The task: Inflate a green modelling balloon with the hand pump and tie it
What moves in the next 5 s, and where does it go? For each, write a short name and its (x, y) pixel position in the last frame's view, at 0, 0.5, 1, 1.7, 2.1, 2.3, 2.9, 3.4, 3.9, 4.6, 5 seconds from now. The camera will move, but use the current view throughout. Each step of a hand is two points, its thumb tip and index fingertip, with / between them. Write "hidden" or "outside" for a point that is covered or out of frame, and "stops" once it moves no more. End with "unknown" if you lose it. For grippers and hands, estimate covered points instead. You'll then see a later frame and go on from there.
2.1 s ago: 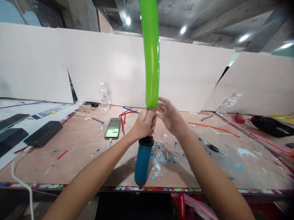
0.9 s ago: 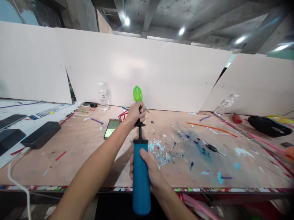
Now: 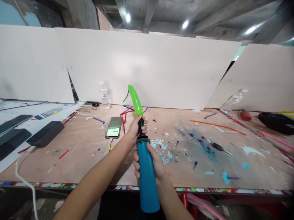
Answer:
green modelling balloon: (135, 99) (133, 103) (133, 105) (138, 102) (133, 92) (138, 88) (119, 57) (110, 58) (112, 68) (107, 57) (93, 46)
blue hand pump: (147, 168) (147, 173) (149, 176) (150, 179) (138, 189) (146, 176) (141, 175) (142, 158) (155, 159) (148, 174) (155, 180)
left hand: (143, 115)/(143, 119) (142, 116)/(144, 120) (141, 117)/(144, 122) (147, 123)/(148, 128) (138, 111)/(140, 113) (145, 118)/(147, 122) (145, 101)/(146, 104) (140, 111)/(141, 113) (145, 114)/(147, 117) (147, 117)/(147, 123) (134, 106)/(133, 110)
right hand: (145, 142)/(135, 149) (146, 144)/(134, 152) (148, 145)/(134, 154) (148, 149)/(137, 157) (142, 172)/(128, 180) (146, 148)/(134, 155) (148, 148)/(132, 155) (143, 139)/(131, 146) (150, 139)/(138, 146) (148, 139)/(137, 147) (152, 146)/(140, 151)

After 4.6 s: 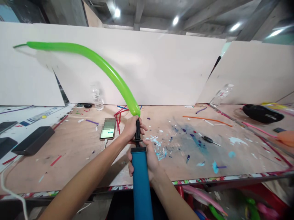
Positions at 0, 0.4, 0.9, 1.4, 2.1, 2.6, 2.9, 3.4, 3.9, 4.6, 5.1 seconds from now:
green modelling balloon: (94, 57) (77, 46) (139, 59) (194, 81) (185, 78) (178, 72) (172, 72) (171, 73) (168, 72) (160, 71) (172, 73)
blue hand pump: (141, 174) (148, 180) (186, 137) stops
left hand: (139, 117)/(140, 122) (126, 107)/(125, 110) (124, 127)/(121, 135) (130, 133)/(126, 135) (130, 138)/(126, 140) (131, 139)/(127, 143) (131, 139)/(128, 142) (131, 139)/(128, 143) (131, 138)/(128, 142) (131, 138)/(128, 142) (135, 142)/(132, 147)
right hand: (142, 139)/(131, 147) (146, 145)/(135, 151) (172, 129)/(178, 127) (144, 116)/(144, 126) (144, 123)/(149, 132) (144, 123)/(148, 133) (143, 123)/(147, 132) (143, 123)/(145, 132) (143, 123)/(147, 133) (143, 123)/(147, 133) (143, 122)/(146, 131)

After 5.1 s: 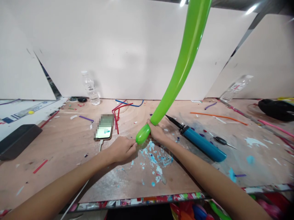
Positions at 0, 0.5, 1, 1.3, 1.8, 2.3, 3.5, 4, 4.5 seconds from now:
green modelling balloon: (187, 55) (184, 57) (192, 56) (179, 63) (182, 65) (176, 64) (160, 113) (153, 115) (146, 119)
left hand: (136, 144)/(132, 149) (136, 142)/(131, 150) (137, 141)/(130, 149) (130, 134)/(125, 140) (136, 140)/(130, 147) (135, 142)/(129, 149) (95, 114)/(91, 120) (87, 113)/(84, 118) unknown
right hand: (145, 120)/(149, 130) (147, 120)/(149, 128) (147, 119)/(149, 126) (145, 121)/(145, 130) (134, 131)/(142, 141) (136, 130)/(138, 135) (197, 100)/(192, 104) unknown

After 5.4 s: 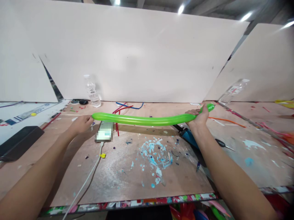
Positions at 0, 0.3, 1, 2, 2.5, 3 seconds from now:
green modelling balloon: (154, 122) (176, 107) (160, 79) (179, 104) (177, 109) (178, 113)
left hand: (95, 119)/(91, 125) (111, 124)/(106, 129) (137, 148)/(131, 155) (118, 137)/(113, 145) (114, 140)/(110, 147) (107, 135)/(102, 142)
right hand: (205, 104)/(199, 110) (190, 100)/(184, 101) (131, 122)/(138, 134) (159, 112)/(155, 117) (161, 117)/(157, 118) (159, 119)/(156, 123)

